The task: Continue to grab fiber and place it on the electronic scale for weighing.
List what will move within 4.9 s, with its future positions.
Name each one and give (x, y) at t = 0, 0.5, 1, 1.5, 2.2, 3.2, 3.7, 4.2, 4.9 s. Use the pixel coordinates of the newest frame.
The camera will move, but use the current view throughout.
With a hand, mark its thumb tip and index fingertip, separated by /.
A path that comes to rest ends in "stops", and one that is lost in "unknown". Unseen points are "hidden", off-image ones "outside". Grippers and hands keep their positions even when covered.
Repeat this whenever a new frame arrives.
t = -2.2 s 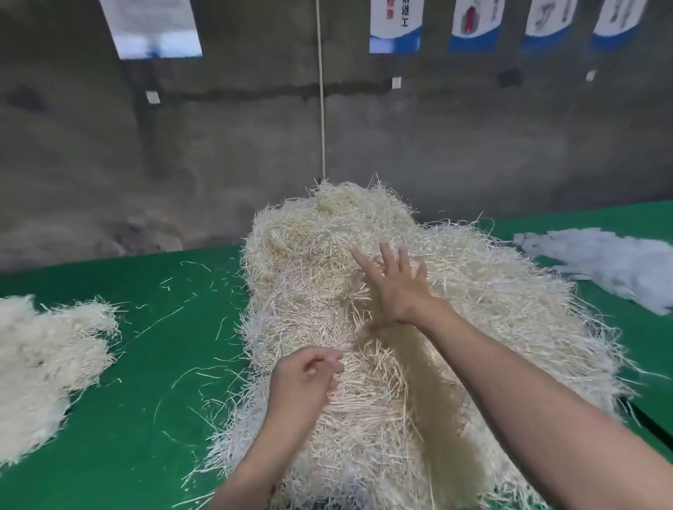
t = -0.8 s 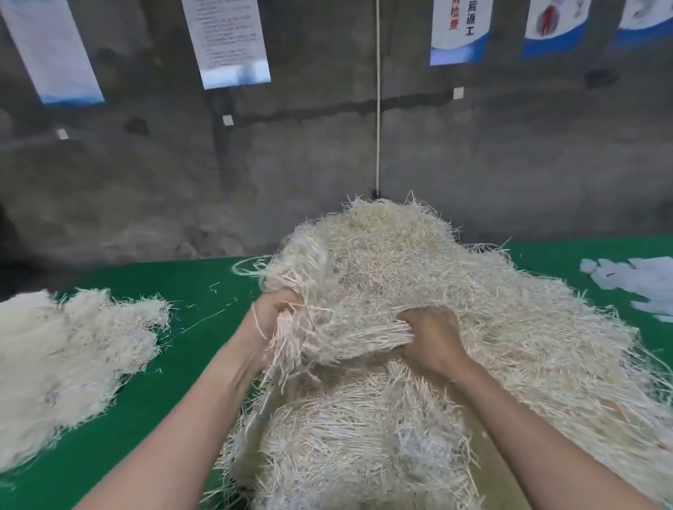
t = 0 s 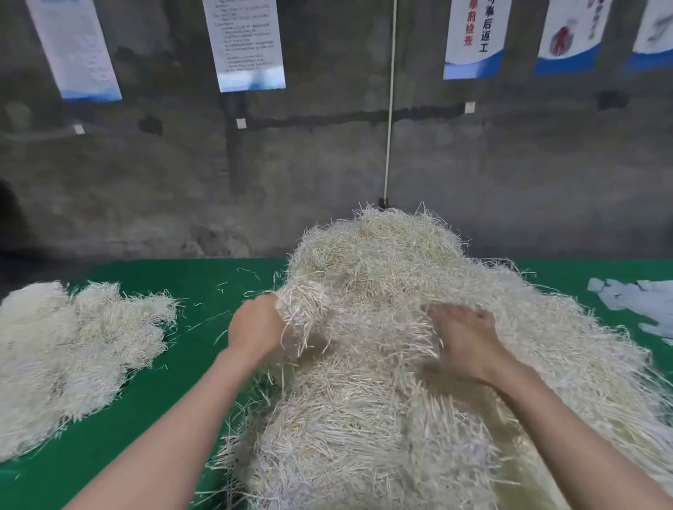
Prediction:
bunch of pale straw fiber: (299, 310) (329, 293) (332, 328) (318, 314) (309, 308) outside outside outside outside
left hand: (263, 312)/(273, 324) (321, 326)/(327, 315) (356, 315)/(328, 310) (341, 320)/(326, 304) (335, 311)/(338, 310) (148, 484)/(202, 463) outside outside outside
right hand: (416, 360)/(421, 307) (301, 278)/(311, 301) (296, 291)/(319, 274) (379, 353)/(369, 354) (390, 351)/(383, 313) outside/(186, 501) outside outside outside

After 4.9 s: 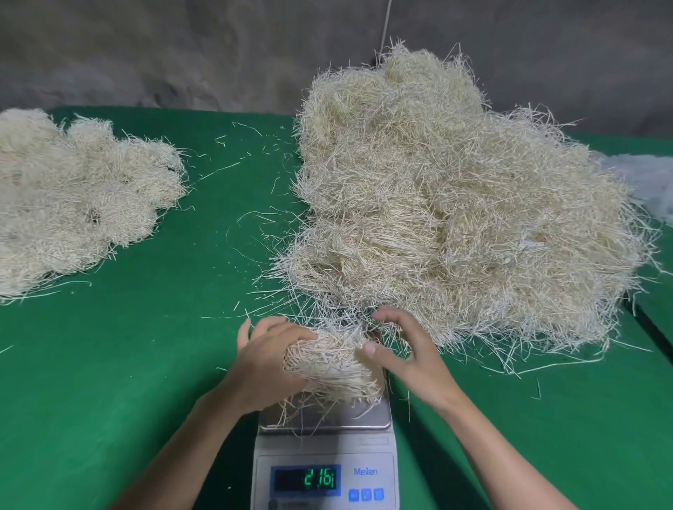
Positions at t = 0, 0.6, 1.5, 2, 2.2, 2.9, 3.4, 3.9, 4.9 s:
bunch of pale straw fiber: (332, 368) (323, 350) stops
small tuft of pale straw fiber: hidden hidden hidden hidden hidden hidden (354, 191) (337, 186) (323, 188)
left hand: (314, 375)/(318, 328) (284, 320)/(294, 302) (293, 323)/(302, 316) (332, 264)/(341, 260) (340, 235)/(348, 233) (343, 202)/(338, 203) (338, 163)/(328, 162) (318, 156)/(318, 148) (322, 114)/(325, 124)
right hand: (363, 349)/(367, 315) (387, 310)/(377, 302) (384, 313)/(374, 307) (402, 261)/(398, 246) (405, 225)/(399, 203) (367, 198)/(351, 184) (402, 210)/(389, 186) (362, 207)/(350, 202) (337, 235)/(324, 204)

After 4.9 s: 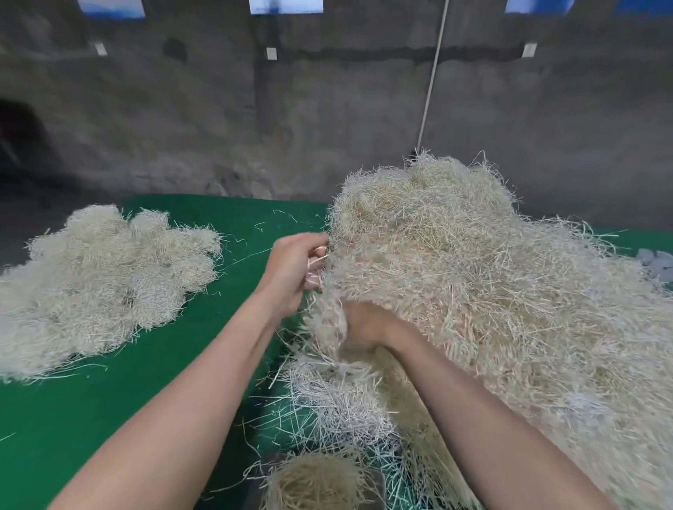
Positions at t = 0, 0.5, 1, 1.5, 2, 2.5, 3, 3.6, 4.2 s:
small tuft of pale straw fiber: (326, 305) (348, 294) (342, 273) (326, 260) (349, 262) (367, 274) (365, 270) (335, 269) (361, 300)
left hand: (326, 239)/(326, 250) (345, 274)/(346, 269) (349, 251)/(351, 240) (325, 235)/(326, 226) (361, 270)/(362, 227) (376, 290)/(370, 263) (362, 289)/(358, 282) (313, 267)/(299, 243) (303, 313)/(323, 308)
right hand: (340, 353)/(332, 314) (392, 310)/(385, 298) (346, 286)/(350, 247) (441, 312)/(433, 301) (362, 277)/(358, 254) (378, 253)/(382, 242) (385, 263)/(383, 249) (417, 299)/(419, 222) (420, 286)/(421, 267)

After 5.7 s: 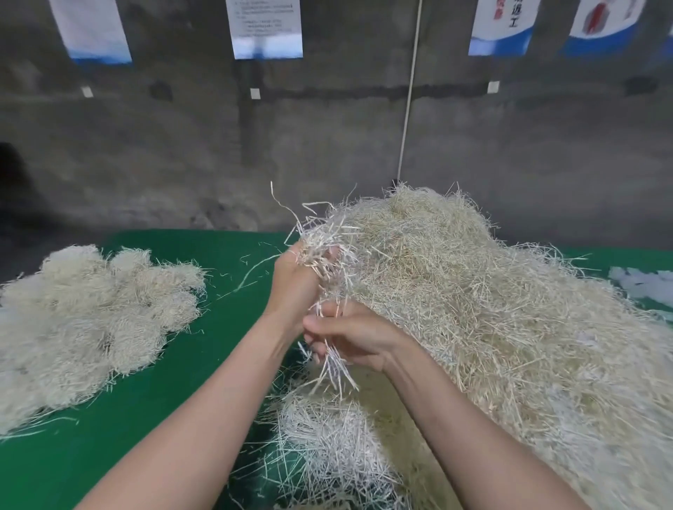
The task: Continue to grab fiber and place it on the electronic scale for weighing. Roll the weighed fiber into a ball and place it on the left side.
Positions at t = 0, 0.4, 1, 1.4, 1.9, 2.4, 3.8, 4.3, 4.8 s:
bunch of pale straw fiber: (321, 505) (321, 505) (321, 505) (321, 505) (321, 505) (321, 505) outside (303, 477) (326, 433)
small tuft of pale straw fiber: (328, 276) (321, 376) (294, 470) outside outside hidden hidden hidden hidden
left hand: (331, 256)/(336, 246) (306, 385)/(336, 348) (267, 466)/(260, 384) outside/(271, 485) outside/(256, 505) (226, 502)/(230, 459) outside (233, 501)/(277, 487) (293, 432)/(305, 427)
right hand: (301, 330)/(298, 322) (303, 345)/(285, 354) (295, 459)/(313, 434) outside outside (332, 491)/(310, 485) outside outside/(292, 478) (255, 454)/(316, 375)

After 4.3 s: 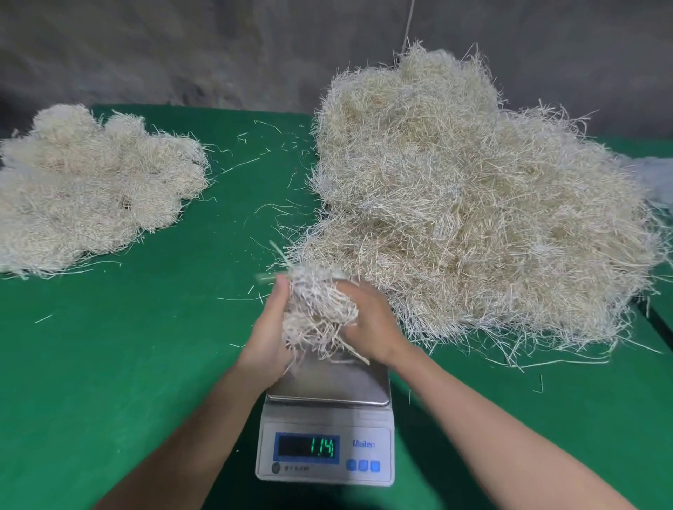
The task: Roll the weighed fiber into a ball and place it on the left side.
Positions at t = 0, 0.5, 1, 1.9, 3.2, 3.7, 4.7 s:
bunch of pale straw fiber: (318, 310) (339, 274) (332, 273) (317, 258) (353, 264) (314, 233) (355, 247)
left hand: (290, 275)/(314, 283) (333, 232)/(337, 239) (326, 212)/(340, 231) (309, 202)/(326, 219) (350, 211)/(351, 233) (314, 212)/(290, 211) (318, 192)/(345, 212)
right hand: (340, 324)/(327, 275) (313, 230)/(357, 178) (326, 245)/(318, 247) (311, 236)/(308, 202) (369, 212)/(367, 217) (351, 242)/(342, 229) (394, 192)/(394, 199)

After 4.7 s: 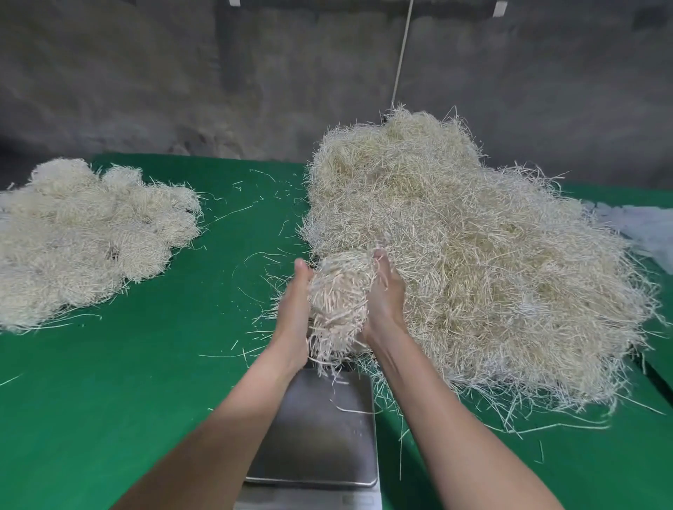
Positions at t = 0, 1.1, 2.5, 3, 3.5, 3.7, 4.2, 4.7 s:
bunch of pale straw fiber: (340, 303) (324, 318) (327, 324) (295, 332) (291, 327) (309, 331) (297, 305) (251, 299)
left hand: (298, 255)/(327, 271) (311, 278)/(299, 279) (322, 258)/(326, 297) (278, 288)/(299, 306) (285, 279)/(295, 298) (301, 289)/(312, 307) (234, 255)/(272, 270) (250, 270)/(262, 285)
right hand: (375, 253)/(377, 256) (352, 290)/(365, 273) (324, 269)/(326, 262) (279, 316)/(297, 307) (298, 289)/(288, 315) (319, 287)/(314, 300) (314, 260)/(327, 277) (252, 275)/(252, 283)

